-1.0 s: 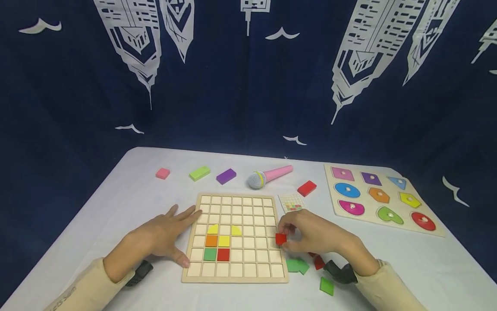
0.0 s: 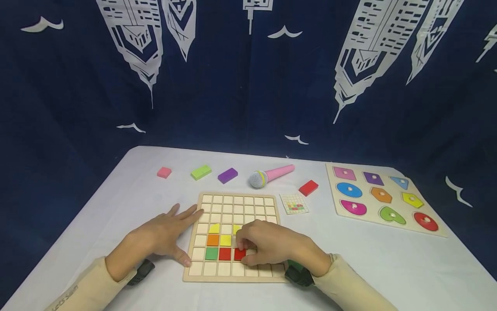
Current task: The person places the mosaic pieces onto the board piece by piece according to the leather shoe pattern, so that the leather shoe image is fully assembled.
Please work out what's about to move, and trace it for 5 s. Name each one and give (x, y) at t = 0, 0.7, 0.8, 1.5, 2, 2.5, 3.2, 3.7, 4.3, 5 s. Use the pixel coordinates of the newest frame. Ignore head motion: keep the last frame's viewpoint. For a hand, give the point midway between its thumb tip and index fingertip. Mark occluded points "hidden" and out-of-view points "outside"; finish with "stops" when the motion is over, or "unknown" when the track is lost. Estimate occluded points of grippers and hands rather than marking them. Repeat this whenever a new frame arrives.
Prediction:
lime green square mosaic tile: (329, 287) (329, 287) (329, 287) (329, 287) (329, 287) (329, 287) (329, 287) (329, 287) (324, 286) (270, 254)
right hand: (248, 257) (246, 259) (248, 258) (290, 259) (302, 268) (303, 267) (318, 271) (332, 282) (328, 285) (280, 259)

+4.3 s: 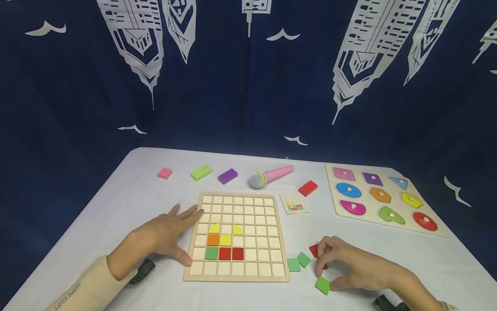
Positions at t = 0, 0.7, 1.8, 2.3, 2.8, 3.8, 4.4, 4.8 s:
lime green square mosaic tile: (323, 285) (270, 253) (252, 253) stops
green square mosaic tile: (304, 259) (304, 259) (304, 259) (304, 259) (304, 259) (299, 252) (291, 245) (271, 245)
right hand: (327, 283) (279, 258) (258, 257) (279, 253) (306, 257) (302, 257) (294, 249) (276, 250)

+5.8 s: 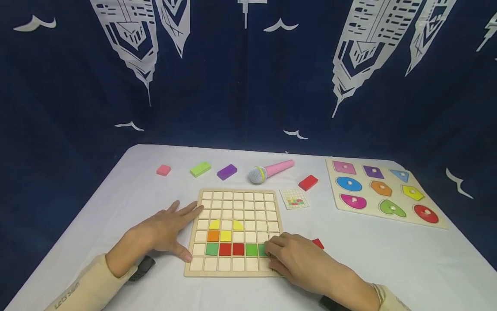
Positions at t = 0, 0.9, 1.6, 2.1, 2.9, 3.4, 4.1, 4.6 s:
green square mosaic tile: (296, 261) (297, 262) (284, 249) (253, 238) (239, 237) stops
right hand: (274, 261) (302, 267) (291, 253) (259, 241) (246, 240) (254, 244) (301, 246) (317, 245)

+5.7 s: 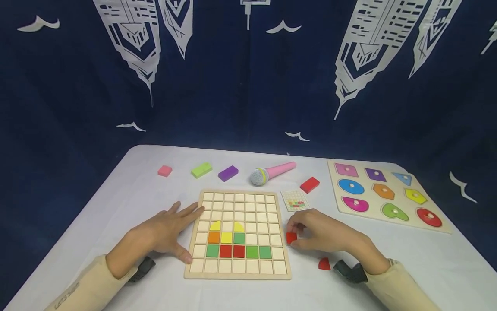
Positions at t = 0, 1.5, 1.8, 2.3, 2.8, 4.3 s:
red square mosaic tile: (291, 238) (251, 239) stops
red trapezoid mosaic tile: (324, 264) (324, 264) (324, 264) (324, 262) (324, 259) (266, 235)
right hand: (296, 241) (260, 243) (277, 250) (312, 260) (325, 265) (270, 234)

